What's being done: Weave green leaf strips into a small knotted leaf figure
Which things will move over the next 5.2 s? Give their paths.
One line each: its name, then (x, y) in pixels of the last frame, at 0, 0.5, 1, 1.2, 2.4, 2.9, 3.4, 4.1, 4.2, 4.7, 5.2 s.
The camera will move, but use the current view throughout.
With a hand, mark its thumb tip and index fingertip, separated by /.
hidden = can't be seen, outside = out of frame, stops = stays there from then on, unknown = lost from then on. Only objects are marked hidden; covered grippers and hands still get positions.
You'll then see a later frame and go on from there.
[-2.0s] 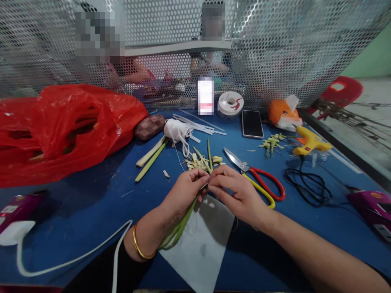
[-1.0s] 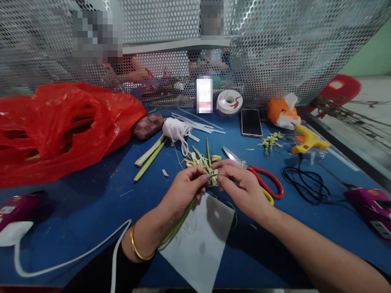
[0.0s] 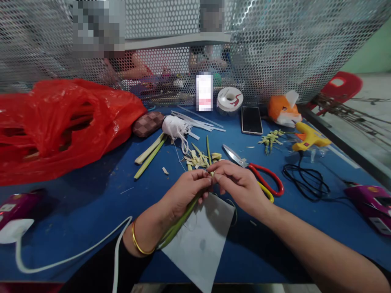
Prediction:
knotted bunch of green leaf strips: (186, 213) (187, 214) (187, 218) (187, 219) (185, 210) (186, 205) (187, 203) (188, 214) stops
left hand: (218, 181)/(211, 184) (221, 187)/(214, 190) (223, 193)/(218, 194) (221, 194)/(216, 196) (214, 176)/(208, 181) (209, 172)/(206, 173) (208, 170)/(205, 172) (208, 172)/(209, 177) (208, 171)/(208, 175) (209, 172)/(209, 179) (207, 173)/(208, 178)
right hand: (216, 176)/(219, 190) (217, 173)/(220, 184) (213, 177)/(217, 186) (209, 180)/(212, 186) (216, 174)/(215, 180) (214, 176)/(213, 180) (210, 175)/(221, 188) (210, 174)/(212, 176) (211, 174)/(211, 176) (209, 178)/(209, 177) (211, 178)/(211, 178)

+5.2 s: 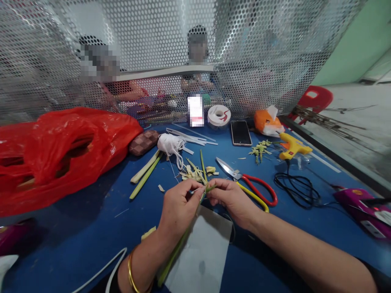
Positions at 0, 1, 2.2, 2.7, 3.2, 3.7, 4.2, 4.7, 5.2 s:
knotted bunch of green leaf strips: (185, 236) (186, 232) (186, 232) (182, 231) (198, 229) (196, 233) stops
left hand: (202, 188)/(204, 194) (202, 186)/(203, 193) (200, 184)/(200, 192) (195, 180)/(193, 187) (210, 192)/(207, 199) (210, 195)/(212, 202) (211, 191)/(212, 201) (214, 193)/(212, 205) (214, 195)/(211, 206)
right hand: (206, 194)/(206, 193) (204, 192)/(204, 192) (204, 197)/(209, 203) (204, 196)/(210, 205) (215, 180)/(216, 186) (214, 183)/(217, 187) stops

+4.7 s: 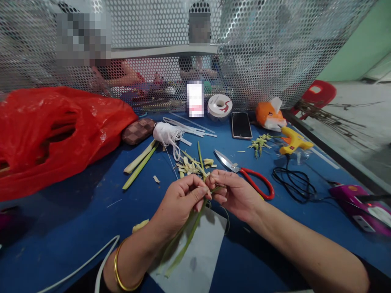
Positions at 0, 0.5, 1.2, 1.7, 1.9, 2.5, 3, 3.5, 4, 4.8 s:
knotted bunch of green leaf strips: (191, 225) (191, 225) (188, 230) (190, 240) (193, 240) (197, 237) (200, 234) (200, 233) stops
left hand: (212, 186)/(208, 198) (212, 187)/(207, 199) (207, 180)/(204, 189) (211, 187)/(207, 191) (215, 194)/(213, 199) (214, 188)/(207, 192) (210, 183)/(202, 187) (210, 183)/(203, 187) (210, 183)/(203, 188) (209, 191)/(202, 186)
right hand: (212, 178)/(215, 183) (211, 179)/(215, 183) (209, 176)/(214, 184) (205, 184)/(208, 193) (204, 184)/(210, 193) (208, 175)/(204, 176) (218, 170)/(212, 159) (209, 184)/(210, 192) (209, 183)/(211, 188) (207, 181)/(209, 187)

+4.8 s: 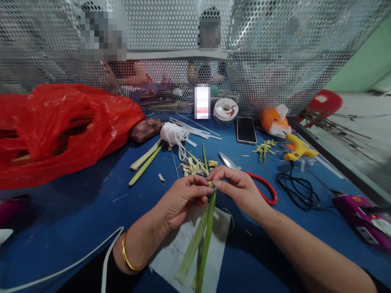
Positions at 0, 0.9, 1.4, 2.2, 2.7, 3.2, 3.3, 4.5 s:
knotted bunch of green leaf strips: (205, 228) (199, 220) (189, 227) (194, 221) (195, 222) (196, 224) (196, 226) (195, 231)
left hand: (215, 192)/(207, 186) (203, 183)/(207, 185) (203, 184)/(209, 189) (204, 184)/(212, 189) (202, 184)/(210, 189) (206, 186)/(214, 192) (207, 186)/(215, 192) (211, 191)/(217, 200)
right hand: (213, 182)/(215, 187) (215, 172)/(213, 186) (208, 180)/(208, 186) (209, 180)/(208, 184) (211, 186)/(210, 190) (214, 179)/(215, 181) (216, 176)/(217, 178) (212, 175)/(216, 183)

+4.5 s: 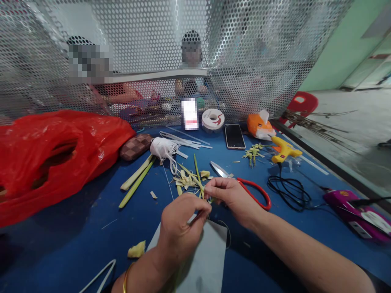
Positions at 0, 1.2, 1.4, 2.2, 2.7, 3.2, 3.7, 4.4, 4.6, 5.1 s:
knotted bunch of green leaf strips: (189, 254) (186, 248) (186, 246) (175, 241) (163, 237) (157, 229) (163, 222) (166, 219) (165, 220) (158, 224)
red and yellow handled scissors: (238, 181) (238, 181) (238, 181) (238, 181) (238, 181) (236, 186) (238, 179) (218, 215) (226, 212) (229, 215)
left hand: (203, 206)/(209, 215) (203, 199)/(198, 199) (198, 190)/(194, 188) (197, 189)/(198, 192) (178, 182)/(179, 191) (179, 180)/(180, 185) (184, 182)/(182, 186) (181, 181)/(184, 178) (182, 184)/(185, 178) (176, 183)/(179, 177)
right hand: (202, 189)/(208, 196) (201, 206)/(201, 208) (200, 201)/(204, 206) (206, 193)/(205, 199) (204, 196)/(206, 201) (249, 196)/(239, 185) (228, 186)/(225, 168) (220, 203)/(198, 198) (233, 215)/(204, 200) (241, 221)/(210, 209)

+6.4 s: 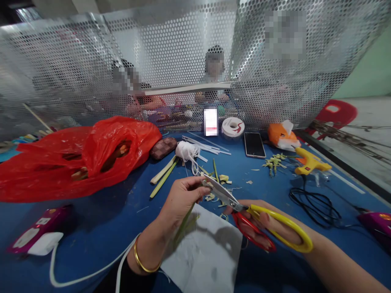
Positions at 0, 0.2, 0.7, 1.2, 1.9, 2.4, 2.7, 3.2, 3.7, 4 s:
knotted bunch of green leaf strips: (188, 215) (188, 215) (188, 216) (193, 209) (196, 214) (168, 191) (166, 185) (173, 191) (169, 190) (168, 189)
red and yellow handled scissors: (249, 213) (249, 214) (249, 213) (252, 188) (252, 193) stops
white paper sheet: (204, 248) (204, 248) (204, 248) (204, 248) (204, 248) (204, 248) (204, 248) (200, 239) (201, 231) (217, 195)
left hand: (211, 190)/(213, 180) (211, 191)/(214, 183) (212, 189)/(213, 183) (206, 175)/(212, 181) (214, 185)/(214, 184) (159, 153)/(162, 151) (156, 156)/(158, 155) (166, 160)/(170, 159) (161, 159)/(163, 158) (160, 159)/(161, 158)
right hand: (261, 216)/(229, 213) (255, 215)/(228, 215) (251, 215)/(229, 215) (250, 189)/(254, 179) (206, 188)/(208, 194) (205, 257)/(196, 225) (210, 227)/(198, 225) (197, 273)/(185, 258) (205, 273)/(200, 263) (224, 213)/(220, 215)

